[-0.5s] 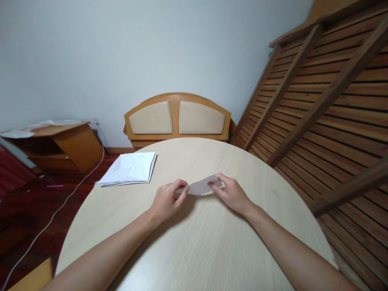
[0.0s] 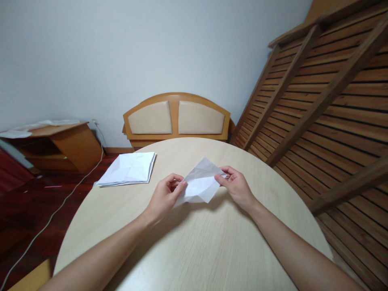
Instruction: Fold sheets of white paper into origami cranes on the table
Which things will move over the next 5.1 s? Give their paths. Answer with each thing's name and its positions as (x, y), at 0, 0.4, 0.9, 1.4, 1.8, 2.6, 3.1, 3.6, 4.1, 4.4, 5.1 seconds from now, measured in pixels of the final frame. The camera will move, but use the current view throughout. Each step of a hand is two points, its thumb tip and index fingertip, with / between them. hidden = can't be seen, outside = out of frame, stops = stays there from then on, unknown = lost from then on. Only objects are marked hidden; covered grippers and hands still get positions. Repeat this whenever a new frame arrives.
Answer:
white origami paper sheet: (200, 183) (191, 201) (190, 204) (192, 199) (190, 199) (190, 219) (198, 217) (199, 205) (197, 188) (194, 187) (197, 193)
left hand: (188, 183)/(185, 184) (187, 183)/(186, 180) (188, 186)/(192, 183) (187, 185)/(191, 181) (187, 185)/(188, 181) (194, 193)/(195, 196) (192, 195)/(192, 195) (188, 190)/(190, 188) (186, 189)/(189, 188) (189, 193)/(190, 193) (191, 204)/(195, 190)
right hand: (214, 176)/(215, 173) (213, 177)/(211, 174) (210, 183)/(205, 181) (212, 180)/(211, 178) (210, 182)/(207, 177) (200, 194)/(199, 196) (213, 179)/(213, 184) (202, 195)/(201, 186) (201, 204)/(193, 196) (201, 201)/(194, 200) (211, 202)/(201, 193)

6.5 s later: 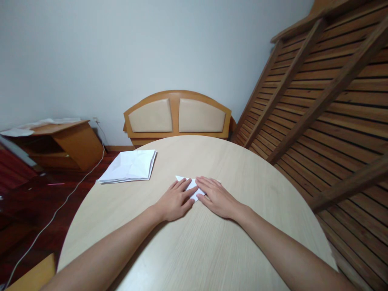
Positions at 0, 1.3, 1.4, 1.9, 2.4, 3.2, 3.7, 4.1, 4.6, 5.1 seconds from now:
left hand: (193, 200)/(199, 188) (193, 206)/(195, 193) (189, 206)/(195, 193) (192, 199)/(194, 192) (191, 194)/(191, 193) (187, 190)/(191, 189) (183, 188)/(190, 182) (180, 183)/(187, 178) (181, 185)/(187, 178) (190, 203)/(196, 186)
right hand: (198, 195)/(193, 182) (204, 195)/(198, 186) (205, 195)/(199, 181) (204, 192)/(200, 187) (202, 189)/(201, 189) (203, 189)/(199, 187) (204, 188)/(198, 184) (203, 191)/(196, 177) (201, 200)/(191, 186) (200, 202)/(193, 186)

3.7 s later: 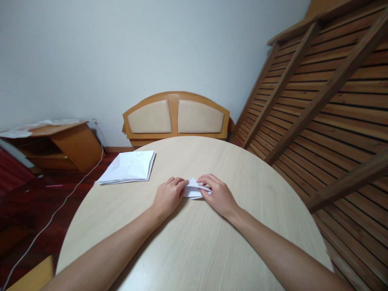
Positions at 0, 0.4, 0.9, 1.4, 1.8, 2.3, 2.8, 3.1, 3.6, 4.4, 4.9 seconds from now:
white origami paper sheet: (193, 190) (190, 188) (191, 194) (194, 193) (196, 198) (195, 191) (195, 191) (195, 192) (197, 192) (193, 190) (194, 195)
left hand: (182, 188)/(189, 183) (179, 183)/(186, 178) (179, 186)/(186, 179) (189, 202)/(194, 186) (188, 212)/(197, 194) (189, 201)/(195, 189) (189, 202)/(194, 192) (188, 199)/(193, 188) (187, 200)/(197, 192) (189, 201)/(195, 191) (186, 214)/(193, 197)
right hand: (203, 188)/(197, 184) (201, 191)/(194, 177) (200, 199)/(189, 186) (198, 202)/(192, 186) (201, 201)/(195, 184) (199, 206)/(199, 181) (203, 202)/(198, 195) (201, 196)/(197, 198) (203, 187)/(199, 181) (195, 204)/(193, 187) (211, 206)/(194, 193)

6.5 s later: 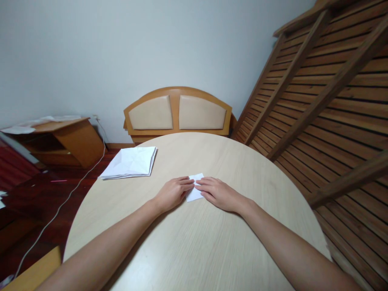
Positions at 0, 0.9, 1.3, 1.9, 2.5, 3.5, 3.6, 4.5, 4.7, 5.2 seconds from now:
white origami paper sheet: (195, 188) (194, 184) (197, 188) (198, 191) (197, 192) (197, 193) (197, 194) (196, 197) (197, 197) (200, 201)
left hand: (187, 190)/(197, 187) (191, 188)/(191, 185) (197, 198)/(197, 187) (198, 206)/(198, 180) (191, 189)/(190, 176) (189, 187)/(191, 181) (187, 186)/(190, 181) (187, 185)/(187, 184) (190, 186)/(190, 185) (191, 186)/(192, 188)
right hand: (201, 195)/(192, 189) (199, 209)/(197, 198) (201, 210)/(208, 215) (200, 187)/(198, 175) (205, 189)/(197, 180) (209, 182)/(208, 184) (208, 183)/(208, 184) (204, 184)/(204, 184) stops

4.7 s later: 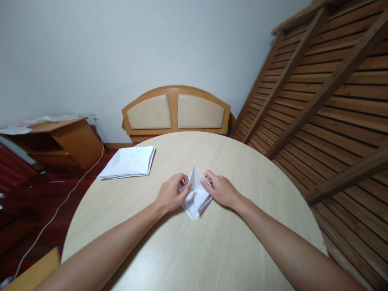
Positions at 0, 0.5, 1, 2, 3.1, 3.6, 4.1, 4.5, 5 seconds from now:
white origami paper sheet: (195, 196) (199, 199) (196, 201) (193, 202) (193, 188) (193, 186) (194, 183) (196, 182) (197, 182)
left hand: (189, 184)/(188, 184) (189, 184)/(191, 187) (186, 186)/(187, 186) (187, 186)/(189, 178) (184, 185)/(184, 173) (189, 190)/(192, 179) (187, 194)/(194, 182) (188, 183)/(189, 185) (184, 176)/(182, 170)
right hand: (201, 181)/(203, 183) (202, 180)/(205, 182) (198, 188)/(197, 182) (195, 212)/(188, 194) unknown

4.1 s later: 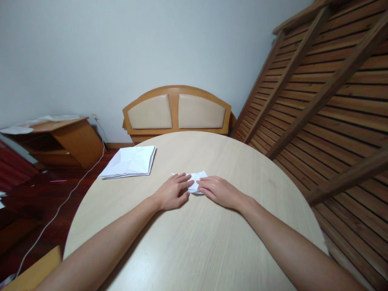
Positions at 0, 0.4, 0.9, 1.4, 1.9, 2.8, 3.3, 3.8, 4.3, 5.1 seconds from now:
left hand: (188, 194)/(195, 182) (188, 183)/(190, 184) (185, 176)/(183, 169) (189, 195)/(198, 179) (192, 196)/(198, 184) (191, 190)/(191, 190) (189, 187)/(194, 182) (188, 188)/(196, 186) (196, 196)/(201, 188) (193, 205)/(201, 187)
right hand: (200, 190)/(194, 190) (203, 180)/(201, 186) (204, 175)/(202, 169) (206, 175)/(204, 167) (202, 196)/(198, 185) (202, 186)/(202, 190) (193, 205)/(189, 184) (199, 200)/(196, 189) (206, 202)/(196, 201) (208, 192)/(202, 193)

